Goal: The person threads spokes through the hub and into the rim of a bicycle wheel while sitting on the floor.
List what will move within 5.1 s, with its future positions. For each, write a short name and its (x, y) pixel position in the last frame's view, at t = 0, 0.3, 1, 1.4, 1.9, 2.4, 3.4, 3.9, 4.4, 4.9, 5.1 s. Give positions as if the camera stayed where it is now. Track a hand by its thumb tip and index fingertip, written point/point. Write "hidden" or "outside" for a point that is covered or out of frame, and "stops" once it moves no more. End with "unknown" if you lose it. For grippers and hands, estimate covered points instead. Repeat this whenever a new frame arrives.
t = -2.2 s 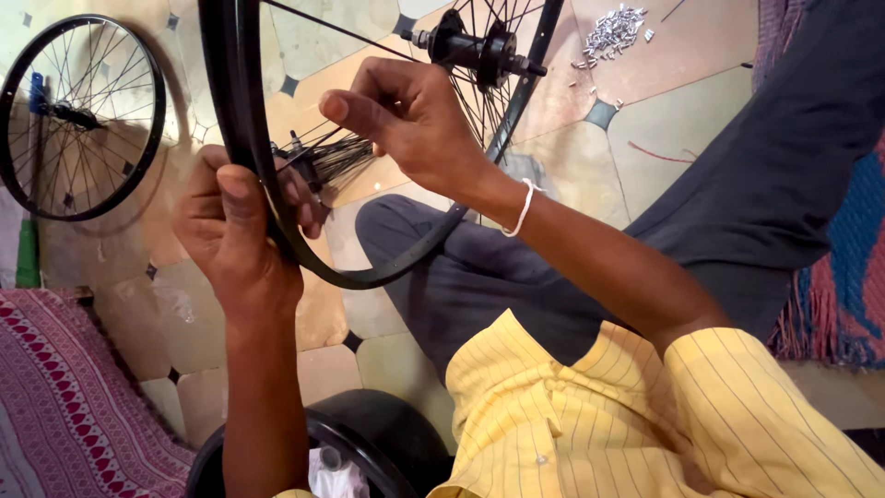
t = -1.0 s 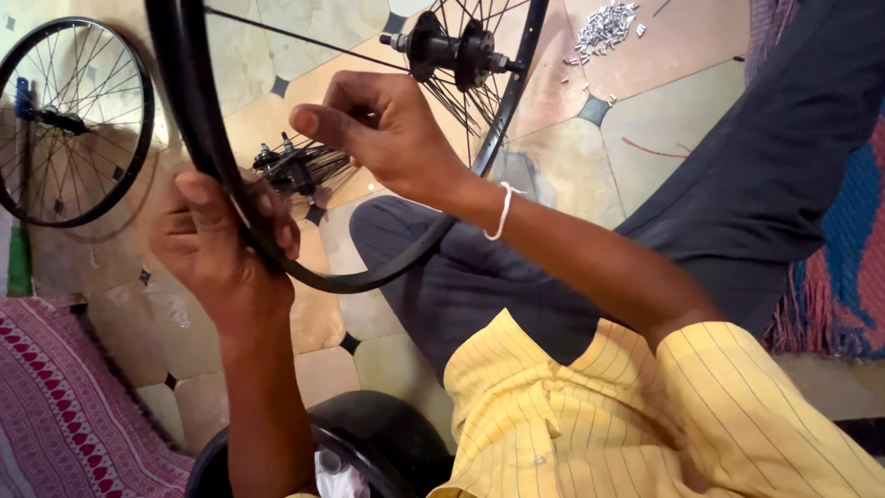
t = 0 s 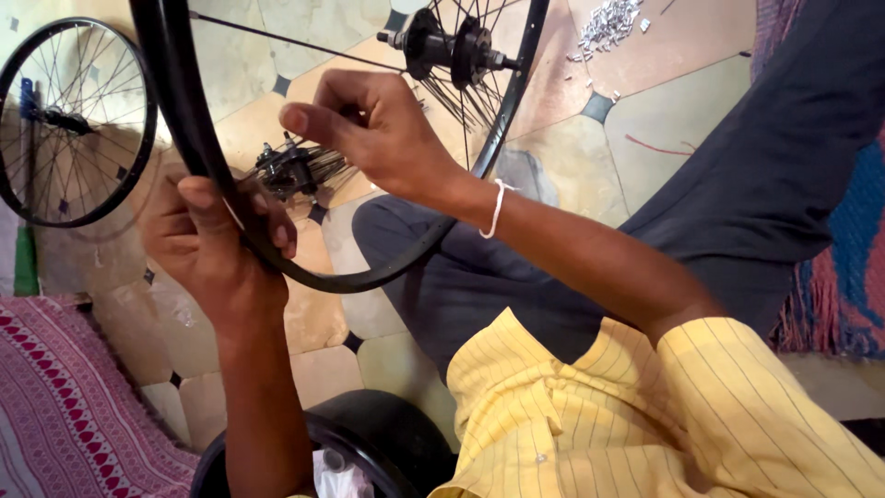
black bicycle wheel, partly laced: (373, 55) (376, 54) (385, 23) (385, 27) (382, 35) (386, 36) (384, 34) (384, 39) stops
left hand: (187, 192)/(235, 204) (209, 197)/(196, 177) (237, 223)/(220, 205) (242, 216)/(225, 195) (244, 223)/(226, 189) (245, 220)/(228, 190) (238, 214)/(226, 199) (239, 220)/(230, 197) (238, 216)/(224, 188) (237, 209)/(228, 190) (236, 219)/(229, 200)
right hand: (290, 120)/(330, 143) (291, 121)/(338, 146) (299, 121)/(346, 152) stops

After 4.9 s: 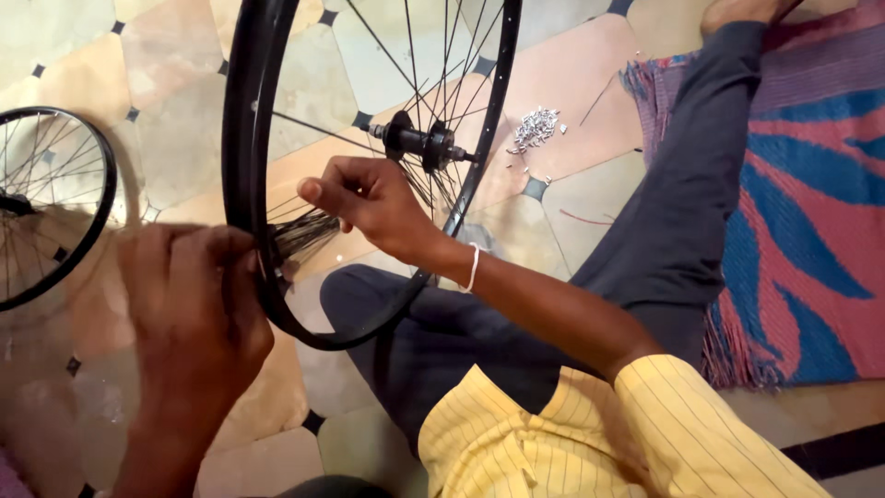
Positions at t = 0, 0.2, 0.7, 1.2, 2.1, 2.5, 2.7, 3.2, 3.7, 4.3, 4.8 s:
black bicycle wheel, partly laced: (380, 133) (381, 134) (383, 133) (384, 104) (422, 79) (419, 82) (416, 81) (415, 82) (414, 80) (420, 83) (411, 93)
left hand: (242, 260)/(241, 242) (240, 268)/(241, 250) (250, 265)/(241, 244) (298, 289)/(289, 263) (482, 245)/(422, 203) (473, 237)/(419, 200) (458, 228)/(405, 197) (468, 226)/(418, 195) (460, 223)/(408, 195) (469, 228)/(411, 165) (462, 225)/(397, 198)
right hand: (306, 186)/(340, 216) (307, 189)/(339, 216) (306, 185)/(337, 214) (317, 125)/(345, 159) (457, 158)/(465, 132) (453, 123)/(467, 110) (471, 127)/(476, 128) (453, 117)/(462, 121) (464, 124)/(472, 122) (435, 184)/(409, 143) (554, 164)/(559, 158)

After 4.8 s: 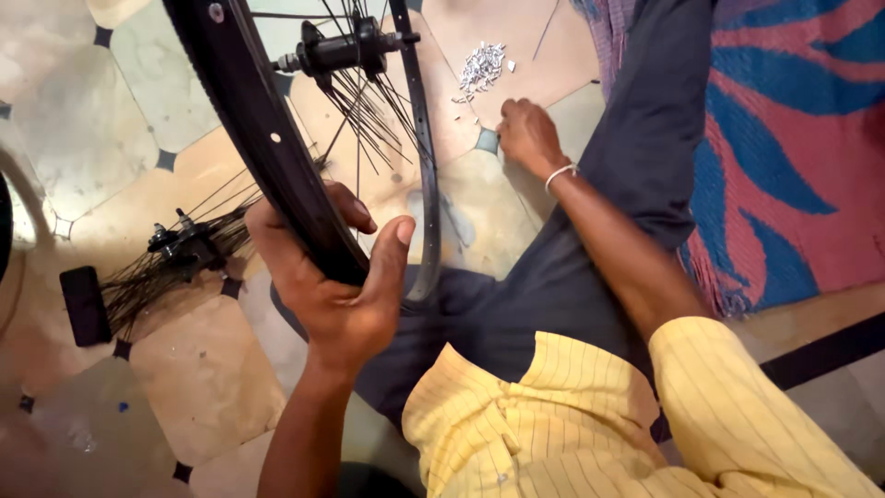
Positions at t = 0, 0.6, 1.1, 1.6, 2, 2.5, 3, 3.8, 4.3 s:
black bicycle wheel, partly laced: (321, 66) (295, 72) (340, 81) (297, 107) (305, 102) (299, 102) (307, 95) (337, 76) (308, 95)
left hand: (407, 218)/(325, 199) (426, 202)/(353, 164) (467, 218)/(398, 159) (456, 217)/(374, 161) (439, 205)/(399, 164) (442, 219)/(395, 172) (449, 215)/(395, 165) (466, 210)/(402, 172) (471, 215)/(405, 176)
right hand: (500, 123)/(505, 116) (500, 120)/(508, 113) (385, 189)/(339, 161) (377, 207)/(312, 178) (336, 219)/(308, 219) (363, 250)/(311, 242) (358, 240)/(308, 230) (365, 197)/(327, 161) (398, 208)/(351, 171)

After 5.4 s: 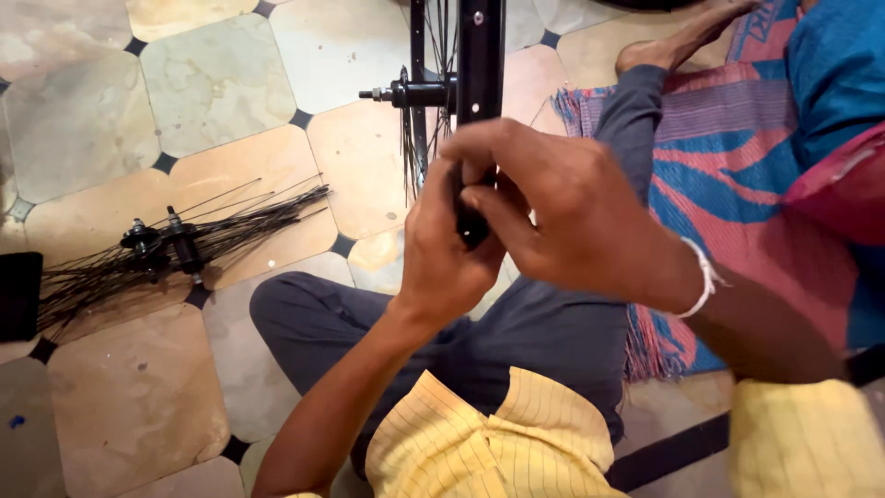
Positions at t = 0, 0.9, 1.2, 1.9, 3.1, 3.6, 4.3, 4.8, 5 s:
black bicycle wheel, partly laced: (456, 91) (438, 94) (431, 93) (407, 91) (406, 97) (413, 88) (416, 90) (396, 87) (419, 84)
left hand: (506, 213)/(479, 161) (496, 212)/(463, 167) (433, 192)/(451, 202) (385, 206)/(357, 157) (369, 217)/(347, 161) (369, 205)/(349, 164) (426, 260)/(342, 168) (416, 234)/(368, 191) (454, 229)/(406, 168)
right hand: (479, 185)/(464, 149) (478, 211)/(471, 188) (461, 148)/(447, 132) (394, 202)/(350, 180) (364, 195)/(329, 196) (383, 214)/(341, 175) (419, 220)/(390, 181) (464, 199)/(466, 191) (466, 198)/(465, 194)

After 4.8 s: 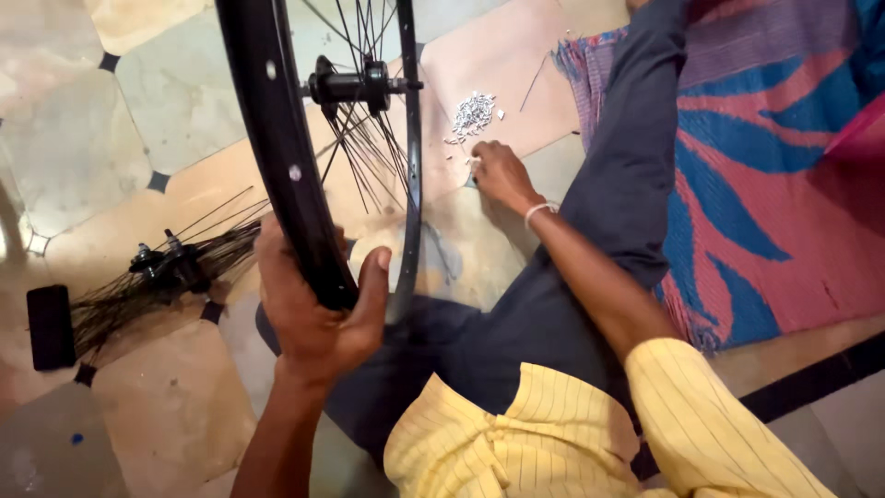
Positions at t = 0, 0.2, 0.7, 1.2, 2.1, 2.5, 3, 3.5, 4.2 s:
black bicycle wheel, partly laced: (332, 90) (351, 87) (377, 80) (405, 86) (404, 91) (406, 87) (398, 82) (396, 77) (371, 79)
small silver spoke nipple: hidden hidden (529, 14) (441, 182) hidden hidden hidden hidden hidden
left hand: (388, 251)/(321, 218) (422, 246)/(355, 187) (494, 217)/(426, 175) (491, 207)/(446, 150) (497, 209)/(459, 178) (484, 209)/(464, 174) (364, 222)/(334, 180) (328, 229)/(301, 199) (311, 240)/(286, 212)
right hand: (475, 165)/(476, 154) (478, 161)/(477, 156) (543, 7)/(530, 1) (458, 177)/(432, 166) (470, 209)/(432, 172) (453, 218)/(417, 180) (407, 216)/(362, 174) (368, 230)/(336, 176) (340, 211)/(301, 177)

